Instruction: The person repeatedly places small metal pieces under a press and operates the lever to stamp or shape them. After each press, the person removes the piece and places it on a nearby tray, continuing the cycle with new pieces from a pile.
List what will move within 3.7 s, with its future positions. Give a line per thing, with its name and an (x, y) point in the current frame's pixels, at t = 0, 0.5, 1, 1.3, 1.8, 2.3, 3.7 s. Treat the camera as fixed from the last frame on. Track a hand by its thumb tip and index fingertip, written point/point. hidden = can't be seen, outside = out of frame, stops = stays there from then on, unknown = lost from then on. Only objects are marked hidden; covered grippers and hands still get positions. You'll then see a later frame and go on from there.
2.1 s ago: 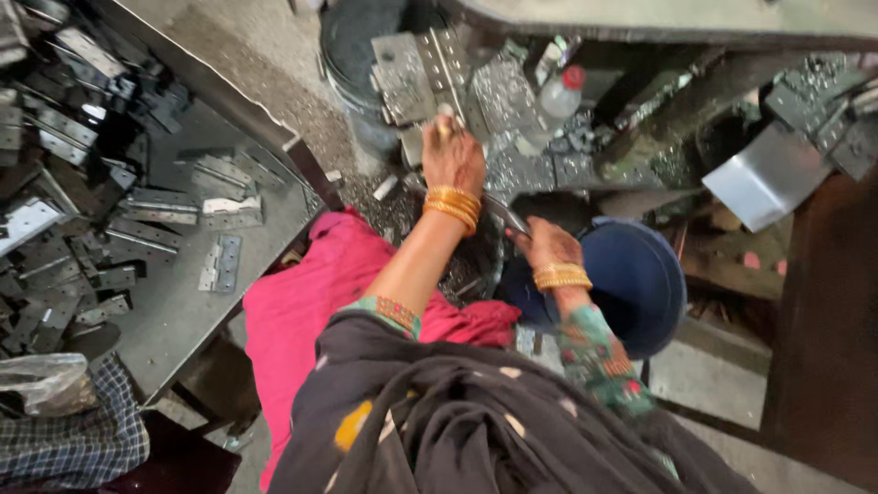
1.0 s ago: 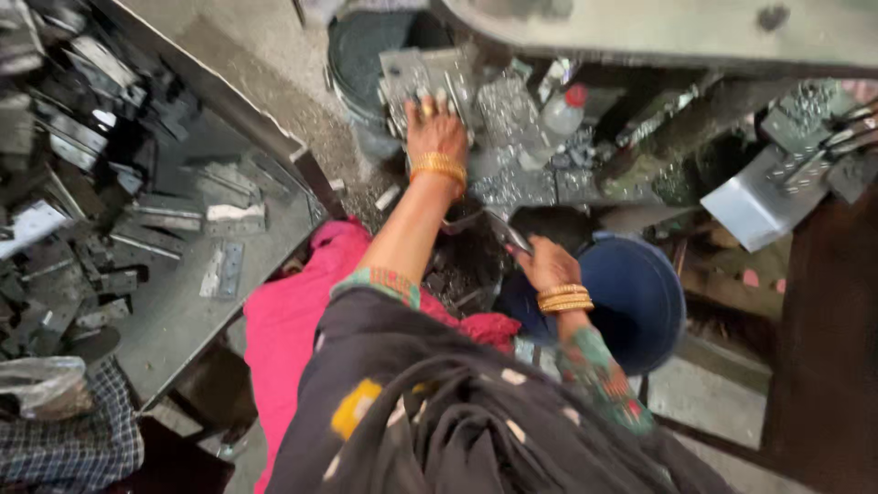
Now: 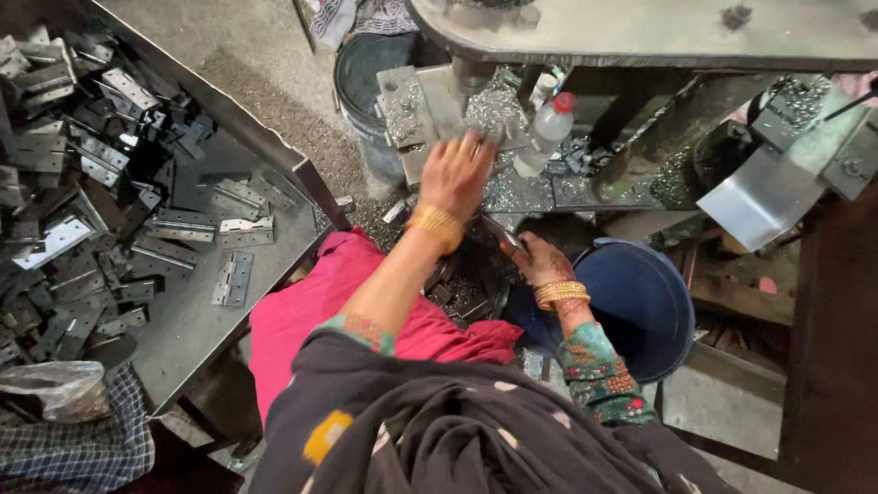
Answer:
bent metal press lever: (502, 235) (504, 232) (507, 245) (505, 248) (507, 246) (514, 240) (551, 258)
steel hinge: (497, 133) (462, 151) (449, 132) (444, 122) (445, 110) (441, 96) (445, 99)
left hand: (476, 171)/(482, 153) (467, 179)/(462, 173) (465, 160)/(462, 161) (460, 150)/(457, 144) (454, 152)/(452, 147) (456, 153)/(451, 123) (228, 230)/(229, 216)
right hand: (509, 245)/(521, 241) (507, 246)/(526, 242) (507, 261)/(525, 266) (506, 258)/(524, 257) (503, 262)/(523, 268) (508, 261)/(526, 261) (544, 275)/(567, 280)

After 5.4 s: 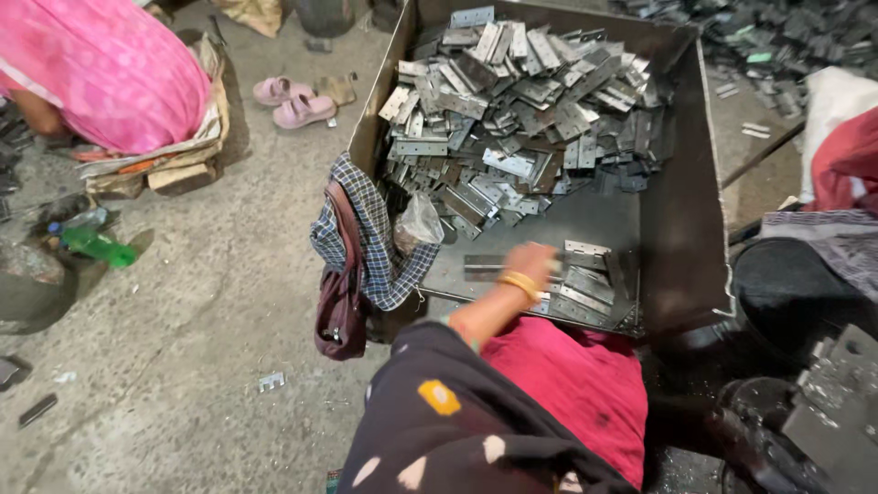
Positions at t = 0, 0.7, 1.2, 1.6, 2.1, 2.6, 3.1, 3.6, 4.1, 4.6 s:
steel hinge: (497, 268) (691, 476) (842, 448) (851, 447) (850, 443) (866, 414) outside (842, 466) (854, 456) (859, 442)
left hand: (555, 266)/(555, 263) (647, 425)/(663, 423) (769, 421)/(775, 395) (776, 440)/(772, 419) (793, 445)/(788, 423) (787, 417)/(788, 400) (803, 405)/(806, 391) (776, 440)/(805, 435) (793, 445)/(793, 427) (794, 448)/(781, 436)

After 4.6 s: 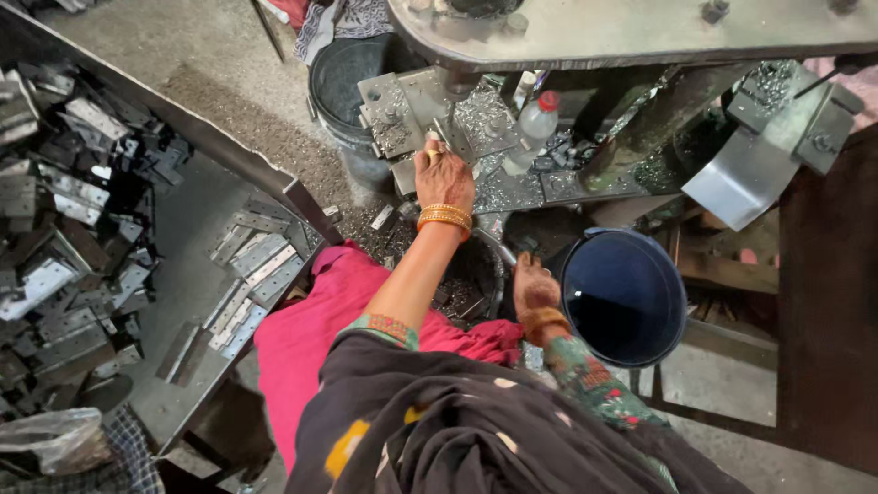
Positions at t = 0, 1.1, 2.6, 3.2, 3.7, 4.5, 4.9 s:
bent metal press lever: (505, 254) (505, 244) (525, 255) (502, 234) (499, 228) (504, 230) (505, 232)
steel hinge: (446, 140) (432, 114) (427, 102) (427, 102) (427, 102) (421, 90) (415, 76)
steel hinge: (261, 221) (261, 221) (248, 239) (436, 164) (445, 147) (440, 135) (432, 120)
left hand: (458, 168)/(450, 169) (438, 151)/(433, 133) (268, 225)/(256, 215) (420, 196)/(423, 182) (455, 170)/(441, 166) (454, 155)/(437, 140) (440, 161)/(431, 140)
right hand: (520, 264)/(525, 255) (522, 263)/(527, 257) (535, 275)/(546, 271) (525, 252)/(531, 246) (522, 249)/(525, 243) (525, 264)/(527, 251) (527, 262)/(528, 256)

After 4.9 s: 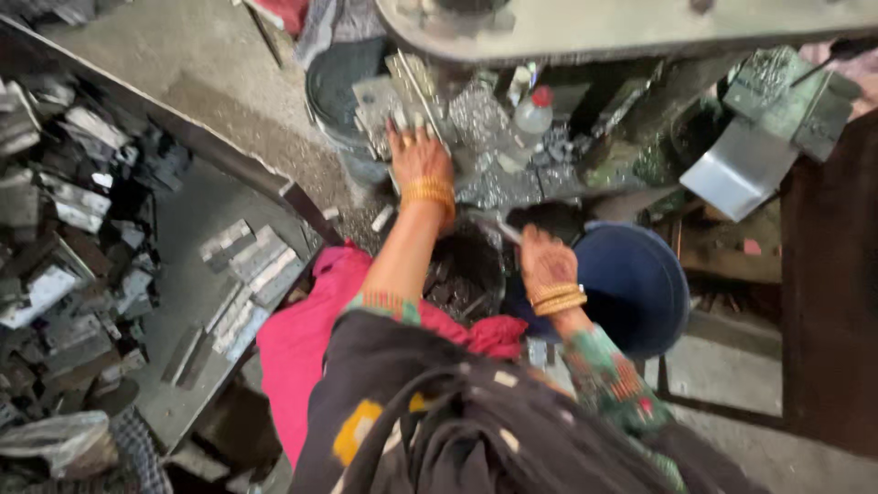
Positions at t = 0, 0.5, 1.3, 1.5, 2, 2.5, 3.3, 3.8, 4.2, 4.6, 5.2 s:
bent metal press lever: (505, 229) (499, 253) (494, 214) (491, 213) (504, 247) (499, 251) (504, 250) (515, 241) (532, 247) (514, 241) (494, 218)
steel hinge: (428, 119) (418, 97) (452, 134) (450, 156) (441, 139) (435, 127) (419, 98) (424, 104) stops
steel hinge: (226, 243) (226, 243) (226, 243) (226, 243) (226, 243) (226, 243) (226, 243) (226, 243) (228, 244) (221, 245) (447, 147)
left hand: (437, 160)/(427, 139) (432, 150)/(423, 124) (444, 149)/(435, 136) (449, 175)/(448, 169) (449, 167)/(448, 175) (445, 154)/(438, 148) (431, 124)/(414, 102) (253, 267)/(237, 263) (245, 252)/(224, 240) (232, 255)/(222, 251) (461, 171)/(456, 172)
right hand: (527, 258)/(528, 252) (527, 260)/(528, 255) (519, 220)/(521, 215) (522, 226)/(523, 218) (524, 258)/(526, 250) (515, 261)/(523, 252) (524, 260)/(528, 253) (539, 268)/(543, 262) (547, 275)/(557, 269) (532, 262)/(535, 260) (520, 234)/(521, 226)

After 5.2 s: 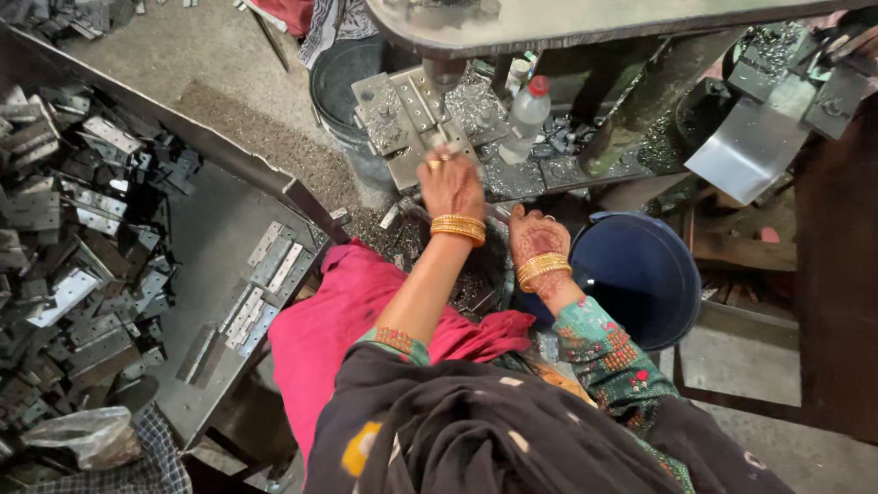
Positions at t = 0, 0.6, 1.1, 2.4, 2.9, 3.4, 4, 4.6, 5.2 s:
bent metal press lever: (498, 211) (498, 215) (507, 233) (501, 210) (498, 207) (509, 229) (505, 244) stops
steel hinge: (418, 100) (416, 94) (407, 80) hidden hidden hidden hidden hidden hidden
steel hinge: (447, 141) (442, 140) (433, 128) (441, 131) (455, 134) (441, 133) (433, 122) (427, 109) (424, 95)
left hand: (464, 165)/(459, 166) (437, 154)/(428, 162) (449, 160)/(444, 156) (446, 160)/(436, 138) (464, 150)/(453, 149) (454, 160)/(450, 164) (442, 150)/(436, 140) (440, 153)/(431, 138) (437, 132)/(428, 117)
right hand: (524, 226)/(525, 218) (524, 228)/(526, 223) (529, 260)/(530, 244) (528, 229)/(529, 219) (521, 214)/(526, 208) (528, 245)/(532, 239) (525, 257)/(528, 244) stops

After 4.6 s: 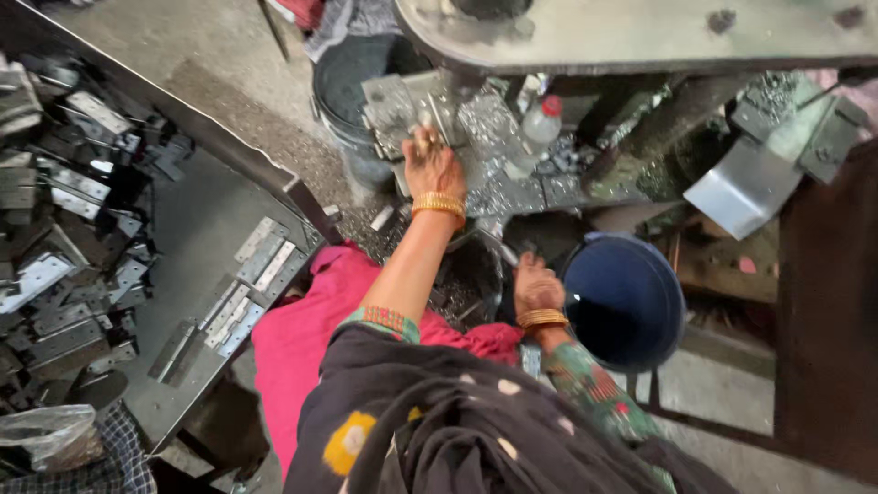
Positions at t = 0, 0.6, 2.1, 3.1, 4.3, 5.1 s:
bent metal press lever: (502, 250) (503, 253) (500, 250) (505, 242) (505, 242) (496, 217)
steel hinge: (434, 117) (433, 103) (433, 103) (426, 92) hidden hidden
steel hinge: (262, 255) (262, 255) (422, 192) (442, 140) (429, 106) (472, 122)
left hand: (443, 161)/(434, 145) (441, 141)/(434, 125) (403, 201)/(387, 171) (451, 163)/(445, 151) (438, 150)/(434, 134) (464, 157)/(465, 147)
right hand: (520, 273)/(527, 262) (518, 268)/(526, 260) (512, 269)/(521, 264) (523, 265)/(529, 259) (517, 263)/(524, 258) (517, 226)/(522, 221)

